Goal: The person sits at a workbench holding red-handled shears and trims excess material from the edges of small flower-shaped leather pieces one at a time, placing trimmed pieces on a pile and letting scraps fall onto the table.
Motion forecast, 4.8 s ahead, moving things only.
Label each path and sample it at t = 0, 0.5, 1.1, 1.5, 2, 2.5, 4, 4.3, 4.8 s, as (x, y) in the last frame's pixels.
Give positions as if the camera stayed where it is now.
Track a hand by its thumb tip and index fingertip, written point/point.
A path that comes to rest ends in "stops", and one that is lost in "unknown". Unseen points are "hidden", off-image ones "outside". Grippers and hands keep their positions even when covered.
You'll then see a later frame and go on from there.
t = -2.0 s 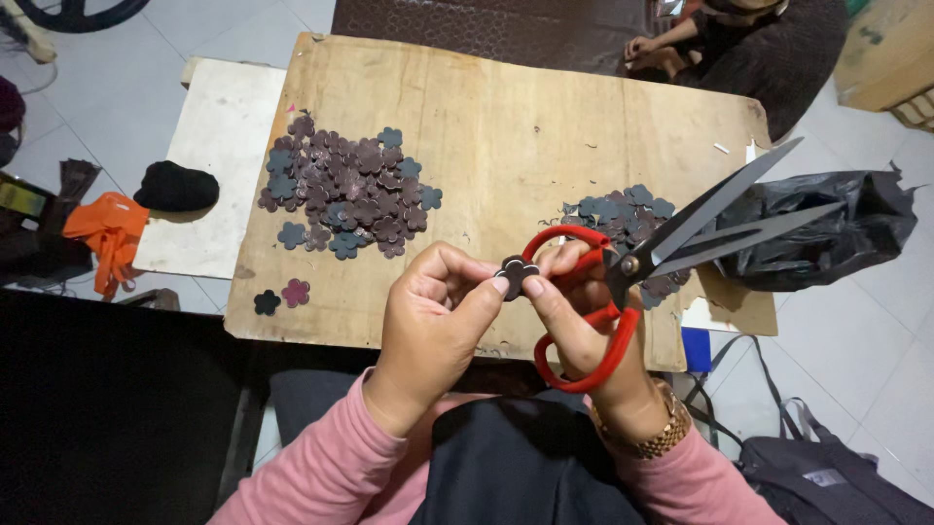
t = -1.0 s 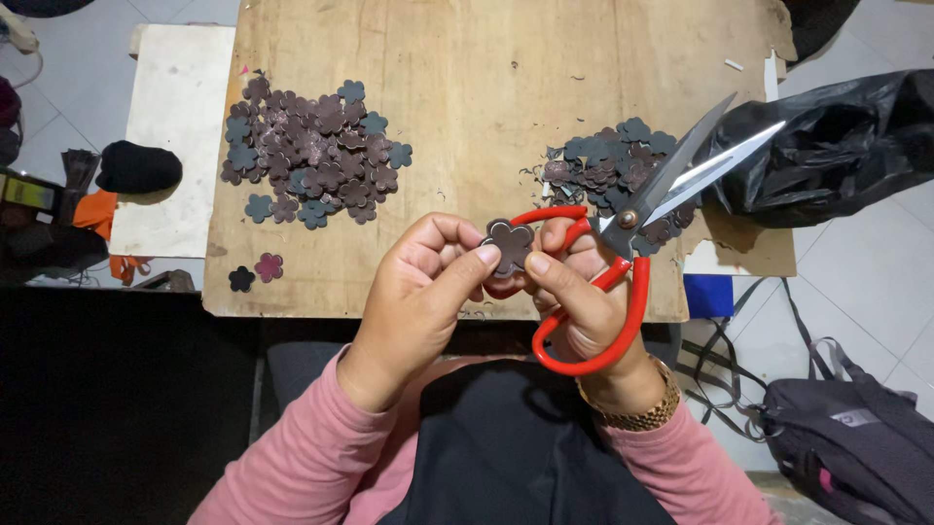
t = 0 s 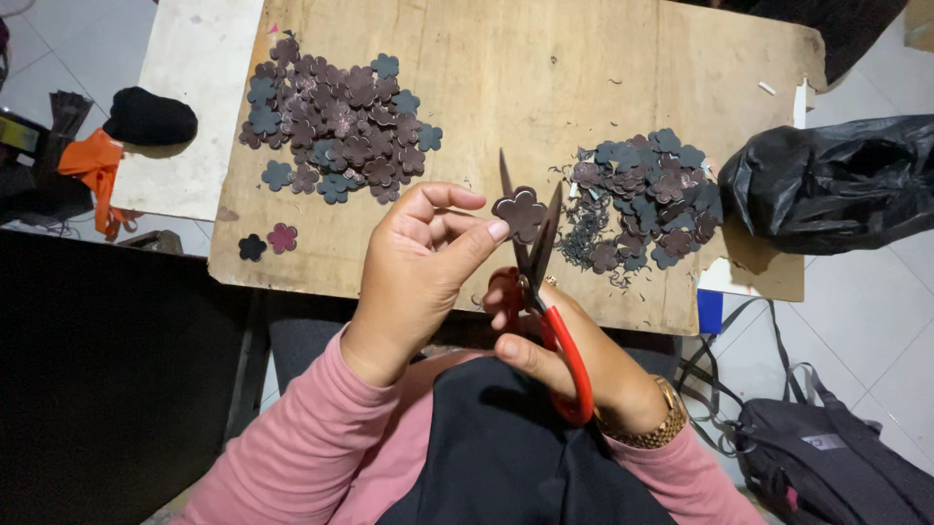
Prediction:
brown leather flower piece: (520, 214) (524, 223) (516, 229) (520, 230) (520, 234) (524, 239) (516, 231) (507, 222) (509, 240)
left hand: (492, 230)/(478, 204) (501, 239)/(483, 216) (493, 239)/(489, 232) (494, 240)/(479, 226) (496, 242)/(472, 231) (500, 249)/(475, 241) (498, 246)/(485, 218) (494, 235)/(485, 226) (498, 250)/(484, 242)
right hand: (500, 348)/(487, 300) (495, 347)/(485, 295) (492, 343)/(487, 304) (493, 353)/(483, 309) (500, 357)/(476, 305) (507, 357)/(481, 309) (527, 341)/(487, 316) (518, 352)/(477, 287) (510, 350)/(483, 299)

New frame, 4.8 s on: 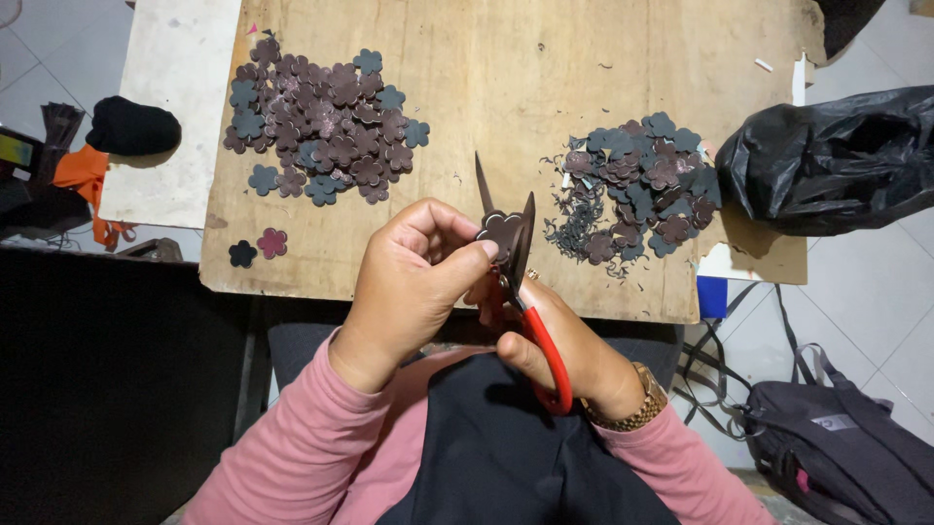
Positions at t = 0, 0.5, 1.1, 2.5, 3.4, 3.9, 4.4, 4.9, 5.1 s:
red-handled shears: (514, 293) (519, 292) (522, 293) (559, 245) (552, 273) (516, 294) (527, 303) stops
left hand: (490, 246)/(476, 239) (494, 253)/(480, 245) (497, 255)/(482, 245) (495, 246)/(489, 232) (485, 240)/(493, 225) (477, 242)/(465, 223) (500, 254)/(488, 238) stops
right hand: (505, 348)/(478, 296) (516, 344)/(478, 284) (523, 350)/(483, 300) (528, 257)/(521, 273) (550, 323)/(503, 282) (513, 346)/(478, 301) (525, 358)/(490, 319) (531, 359)/(495, 308) (533, 357)/(503, 321)

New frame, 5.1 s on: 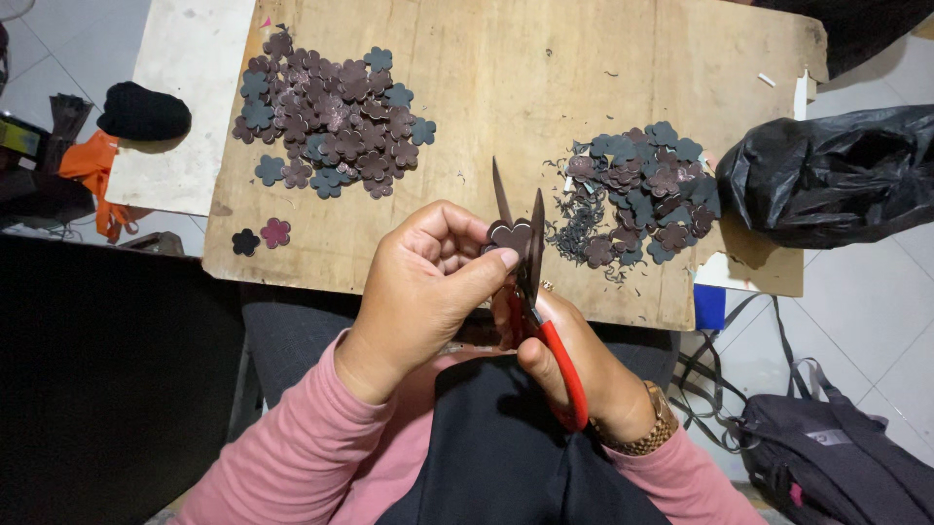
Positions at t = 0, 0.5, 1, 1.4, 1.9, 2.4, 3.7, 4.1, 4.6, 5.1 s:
brown leather flower piece: (511, 242) (526, 233) (533, 229) (515, 222) (504, 240) (502, 240) (503, 240) (504, 250) (510, 246) (512, 244)
left hand: (506, 256)/(493, 239) (518, 256)/(519, 254) (522, 244)/(525, 256) (499, 242)/(498, 247) (485, 252)/(480, 260) (482, 253)/(478, 261) (489, 255)/(493, 262) (489, 264)/(490, 275) (491, 261)/(490, 269) (495, 260)/(498, 268)
right hand: (529, 354)/(501, 320) (541, 346)/(506, 322) (559, 338)/(502, 326) (546, 350)/(491, 325) (532, 362)/(486, 325) (537, 356)/(498, 340) (543, 356)/(484, 331) (538, 367)/(479, 331) (523, 355)/(482, 326) (520, 357)/(480, 331)

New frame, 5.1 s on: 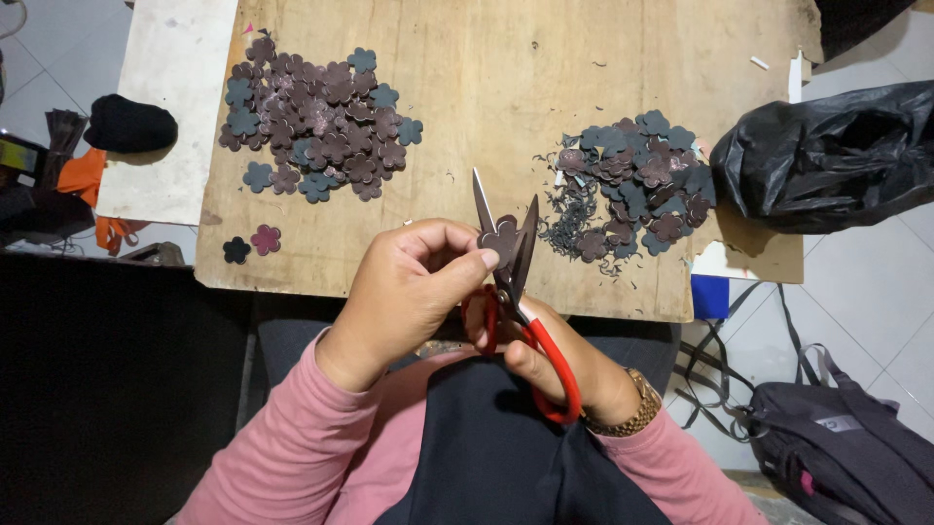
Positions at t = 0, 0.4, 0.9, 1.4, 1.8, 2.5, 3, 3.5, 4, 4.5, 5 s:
red-handled shears: (512, 305) (512, 304) (629, 239) (642, 218) (624, 233) (624, 231) (628, 223) (522, 275) (518, 280) stops
brown leather flower piece: (502, 242) (479, 203) (542, 248) (526, 231) (505, 241) (504, 235) (495, 224) (491, 210) (499, 222) stops
left hand: (486, 258)/(489, 267) (463, 227)/(470, 220) (518, 267)/(512, 266) (507, 254)/(510, 247) (506, 254)/(504, 236) (499, 244)/(508, 238) (487, 230)/(502, 238) (482, 225)/(486, 208) (493, 236)/(491, 225) stops
right hand: (513, 357)/(475, 331) (505, 354)/(477, 324) (567, 258)/(550, 240) (548, 256)/(559, 227) (526, 259)/(546, 231) (526, 253)/(548, 239) (540, 258)/(558, 245) (487, 319)/(486, 283) (492, 325)/(484, 295) (514, 319)/(497, 308) (511, 318)/(494, 304)

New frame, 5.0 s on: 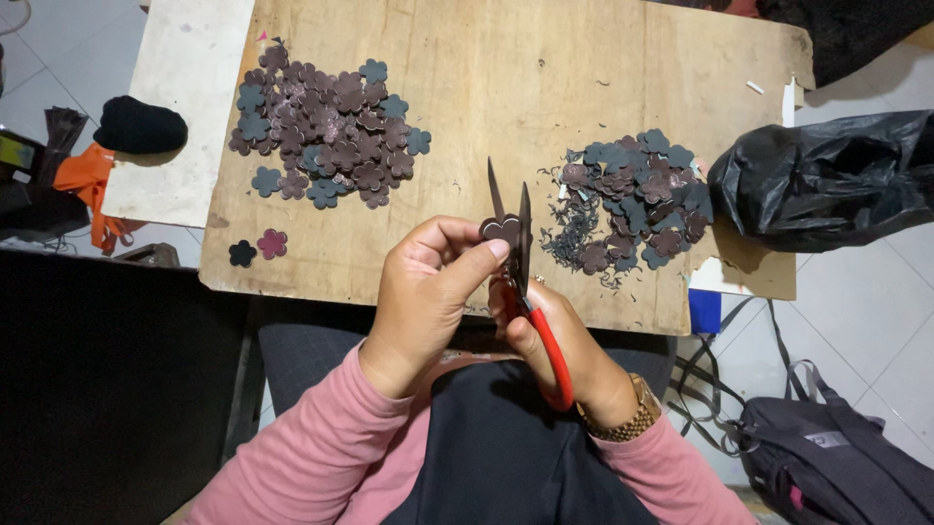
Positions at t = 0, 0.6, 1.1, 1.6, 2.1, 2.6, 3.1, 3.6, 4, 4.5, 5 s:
red-handled shears: (520, 293) (532, 286) (537, 283) (535, 283) (534, 272) (519, 286) (514, 293) stops
brown leather flower piece: (502, 236) (515, 243) (526, 253) (524, 252) (497, 242) (474, 246) (474, 242) (480, 227) (491, 225) (489, 228) (496, 232)
left hand: (496, 248)/(492, 238) (506, 249)/(508, 248) (520, 264)/(511, 266) (519, 262)/(510, 268) (492, 249)/(500, 233) (475, 250)/(481, 239) (475, 250)/(478, 240) (475, 242)/(480, 217) (477, 239)/(478, 229) (474, 236)/(471, 219) (467, 235)/(479, 231)
right hand: (516, 327)/(497, 313) (537, 320)/(494, 308) (542, 321)/(497, 300) (541, 317)/(501, 312) (543, 305)/(497, 290) (521, 313)/(484, 309) (514, 322)/(481, 319) (511, 319)/(482, 323) (510, 322)/(481, 325) (510, 334)/(476, 320) (502, 326)/(477, 317)

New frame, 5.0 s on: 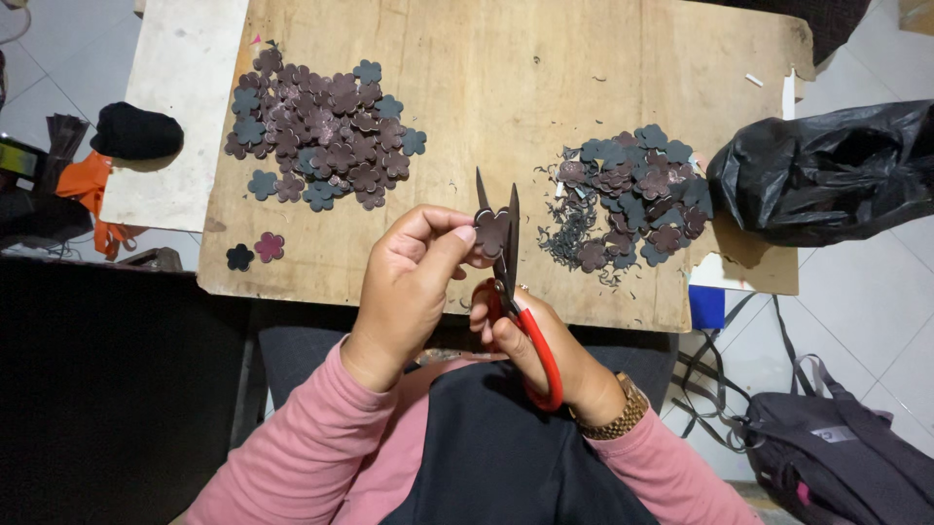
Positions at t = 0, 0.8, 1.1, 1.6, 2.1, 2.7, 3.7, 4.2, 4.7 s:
left hand: (464, 235)/(475, 231) (479, 241)/(478, 232) (480, 243)/(479, 235) stops
right hand: (500, 327)/(476, 317) (498, 328)/(476, 323) (497, 329)/(476, 324) (495, 328)/(476, 324) (496, 326)/(476, 324) (493, 324)/(478, 327) (484, 321)/(481, 327) stops

